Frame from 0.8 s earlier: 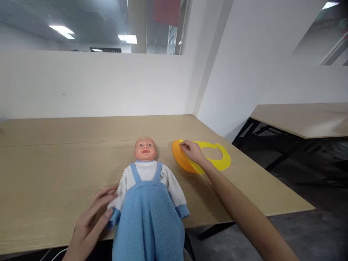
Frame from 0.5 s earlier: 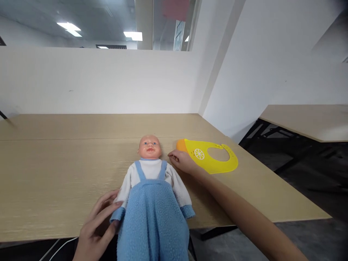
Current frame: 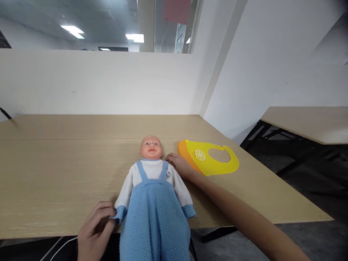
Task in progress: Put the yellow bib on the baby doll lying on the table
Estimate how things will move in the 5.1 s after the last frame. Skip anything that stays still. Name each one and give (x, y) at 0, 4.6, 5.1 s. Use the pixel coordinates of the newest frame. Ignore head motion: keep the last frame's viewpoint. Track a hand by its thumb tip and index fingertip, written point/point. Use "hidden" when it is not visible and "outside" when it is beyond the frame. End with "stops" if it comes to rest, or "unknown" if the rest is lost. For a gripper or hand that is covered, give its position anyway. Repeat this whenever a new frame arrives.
baby doll in blue overalls: (154, 197) (151, 164) (152, 164)
right hand: (167, 162)/(165, 164) (155, 125)/(145, 129) (159, 130)/(154, 135)

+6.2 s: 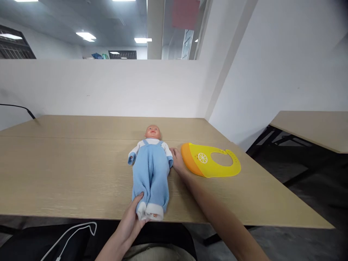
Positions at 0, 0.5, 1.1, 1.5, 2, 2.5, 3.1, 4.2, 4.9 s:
left hand: (146, 193)/(149, 190) (138, 226)/(132, 205) (136, 218)/(144, 206) (137, 218)/(144, 208) (141, 222)/(147, 212) (141, 220)/(145, 213) (141, 226)/(142, 220) (143, 228)/(145, 226) (134, 221)/(144, 211)
right hand: (171, 149)/(168, 152) (170, 149)/(168, 152) (165, 220)/(157, 200) (157, 217)/(151, 209) (159, 221)/(154, 211) (156, 218)/(155, 210) (157, 221)/(157, 206) (157, 223)/(156, 208) (158, 218)/(151, 210)

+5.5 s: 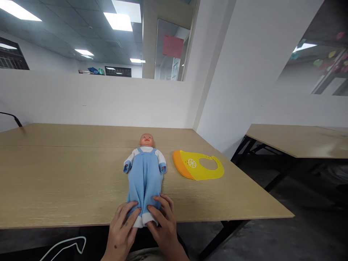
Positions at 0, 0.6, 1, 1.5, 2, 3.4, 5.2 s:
left hand: (133, 218)/(141, 210) (132, 218)/(141, 211) (133, 218)/(141, 211) (141, 223)/(145, 214) (139, 229)/(146, 224) (132, 210)/(140, 200) (131, 209)/(138, 198)
right hand: (154, 216)/(149, 210) (153, 219)/(149, 210) (153, 218)/(148, 209) (153, 220)/(149, 210) (151, 220)/(149, 210) (154, 210)/(149, 205) (212, 177)/(212, 173)

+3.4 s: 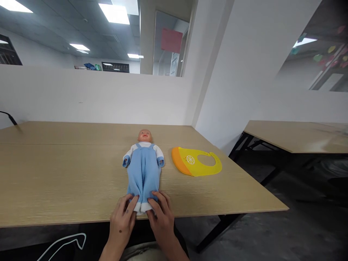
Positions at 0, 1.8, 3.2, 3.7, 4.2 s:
yellow bib with orange pocket: (195, 161) (195, 161) (187, 149) (163, 166) (151, 198)
right hand: (153, 206)/(148, 201) (210, 173)/(210, 168) (199, 140)/(199, 135) (184, 128)/(177, 122) (164, 152)/(152, 146)

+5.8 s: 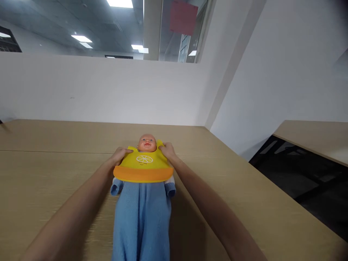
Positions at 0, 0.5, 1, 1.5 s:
yellow bib with orange pocket: (144, 163) (147, 166) (147, 169) (147, 171)
left hand: (135, 152)/(136, 152) (135, 149)/(134, 150) (139, 148)/(141, 148) (136, 149)/(140, 145)

